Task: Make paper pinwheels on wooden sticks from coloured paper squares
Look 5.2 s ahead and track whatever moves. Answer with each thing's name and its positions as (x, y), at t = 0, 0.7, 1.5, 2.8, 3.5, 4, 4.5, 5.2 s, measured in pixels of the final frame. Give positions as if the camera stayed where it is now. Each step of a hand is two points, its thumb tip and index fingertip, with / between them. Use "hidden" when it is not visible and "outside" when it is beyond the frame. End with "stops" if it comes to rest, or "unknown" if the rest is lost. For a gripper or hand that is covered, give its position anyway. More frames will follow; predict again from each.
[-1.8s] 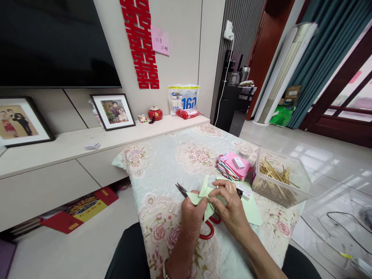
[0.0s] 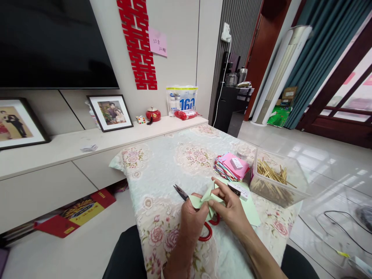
right hand: (210, 200)/(211, 178) (209, 198)/(209, 183) (210, 199)/(209, 186) (215, 203)/(212, 184) (263, 165)/(265, 166) (261, 167)/(266, 168) (274, 139)/(274, 148) (216, 183)/(211, 189)

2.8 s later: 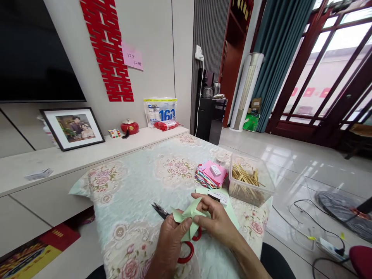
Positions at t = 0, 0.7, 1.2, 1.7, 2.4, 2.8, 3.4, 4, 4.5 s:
light green paper pinwheel: (191, 217) (187, 217) (188, 217) (187, 218) (186, 219) (187, 218) (190, 255) (193, 260) (195, 268)
wooden stick: hidden hidden hidden (243, 164) hidden hidden (177, 226) (183, 219) (178, 227)
right hand: (193, 217)/(190, 197) (238, 169)/(240, 170) (237, 171)/(241, 172) (240, 147)/(242, 154) (193, 195)/(190, 202) (186, 220)/(193, 222) (196, 258)/(193, 254) (198, 267)/(195, 260) (199, 277)/(193, 268)

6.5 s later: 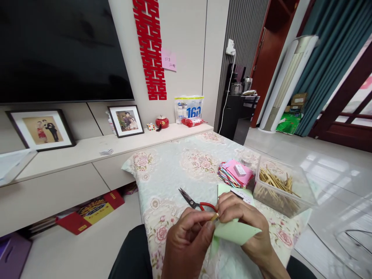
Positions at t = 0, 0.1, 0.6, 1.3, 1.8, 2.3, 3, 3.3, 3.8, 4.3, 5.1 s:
left hand: (214, 225)/(217, 220) (214, 224)/(216, 221) (211, 221)/(214, 225) (210, 222)/(216, 224) (213, 225)/(218, 225) (216, 225)/(219, 227) (214, 229)/(219, 228) (217, 229)/(219, 229) (214, 220)/(214, 217) (215, 222)/(215, 224) (215, 222)/(215, 224)
right hand: (224, 227)/(221, 227) (223, 227)/(221, 228) (221, 225)/(219, 228) (221, 226)/(220, 230) (224, 226)/(221, 229) (223, 223)/(221, 230) (225, 224)/(223, 230) (227, 226)/(224, 231) (221, 224)/(219, 231) (220, 221)/(220, 230) (222, 224)/(220, 230)

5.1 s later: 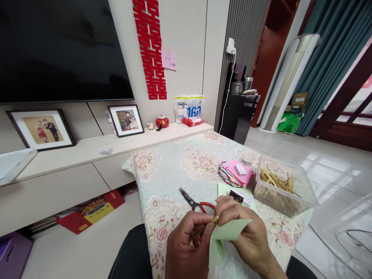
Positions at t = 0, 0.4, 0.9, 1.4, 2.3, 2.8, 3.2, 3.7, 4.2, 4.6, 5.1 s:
light green paper pinwheel: (224, 233) (223, 233) (223, 234) (220, 233) (224, 239) (231, 229) (221, 234) (222, 232) (221, 233) (226, 235) (228, 235)
wooden stick: (214, 221) (213, 222) (213, 221) (212, 220) (207, 220) (205, 220) (209, 222) (211, 224) (212, 225) (213, 229) (215, 230)
left hand: (215, 222)/(215, 224) (214, 224)/(215, 226) (214, 224)/(216, 224) (212, 222)/(214, 221) (207, 230)/(217, 211) (207, 219)/(210, 216) (211, 221)/(211, 223) (213, 225)/(215, 227) (211, 226)/(216, 227) (211, 230)/(216, 233) (210, 234)/(219, 234)
right hand: (222, 224)/(220, 230) (224, 227)/(220, 231) (222, 224)/(220, 231) (223, 224)/(219, 229) (219, 244)/(222, 239) (231, 232)/(230, 229) (216, 226)/(217, 233) (216, 225)/(217, 232) (217, 225)/(218, 232) (219, 226)/(214, 226) (223, 223)/(218, 231)

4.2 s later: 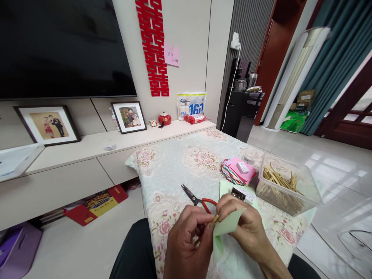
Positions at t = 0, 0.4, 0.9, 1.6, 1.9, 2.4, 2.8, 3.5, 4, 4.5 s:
light green paper pinwheel: (224, 228) (229, 230) (230, 230) (223, 222) (225, 222) (210, 211) (207, 211) (206, 211) (205, 210) (211, 212)
left hand: (213, 222)/(218, 223) (213, 225)/(218, 228) (213, 229)/(222, 229) (207, 227)/(217, 218) (207, 231)/(221, 220) (215, 226)/(213, 216) (215, 224)/(211, 219) (213, 227)/(208, 221) (210, 221)/(206, 220) (208, 222)/(213, 216)
right hand: (220, 221)/(221, 228) (222, 221)/(217, 221) (226, 219)/(220, 226) (224, 218)/(219, 210) (223, 218)/(222, 222) (218, 210)/(213, 199) (219, 203)/(209, 200) (219, 202)/(209, 200) (219, 202)/(212, 197) (211, 202)/(217, 210)

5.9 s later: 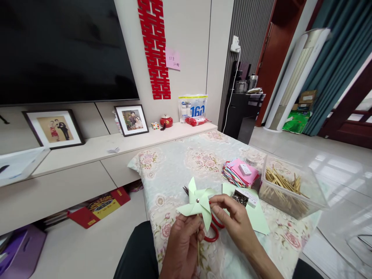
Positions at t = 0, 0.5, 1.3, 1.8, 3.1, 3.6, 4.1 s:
light green paper pinwheel: (198, 201) (202, 205) (208, 208) (195, 201) (202, 202) (189, 190) (201, 196)
wooden stick: (199, 246) (201, 248) (198, 240) (197, 236) hidden (194, 226) (205, 234)
metal thumbtack: (198, 201) (203, 205) (209, 208) (195, 200) (204, 201) (190, 189) (202, 195)
left hand: (205, 214)/(202, 213) (209, 221)/(205, 216) (215, 223)/(211, 219) (202, 213)/(198, 208) unknown
right hand: (214, 206)/(210, 204) (212, 210)/(210, 210) (217, 210)/(210, 206) (215, 204)/(214, 199) (213, 208)/(211, 204) (213, 207)/(210, 208) (211, 210)/(207, 212)

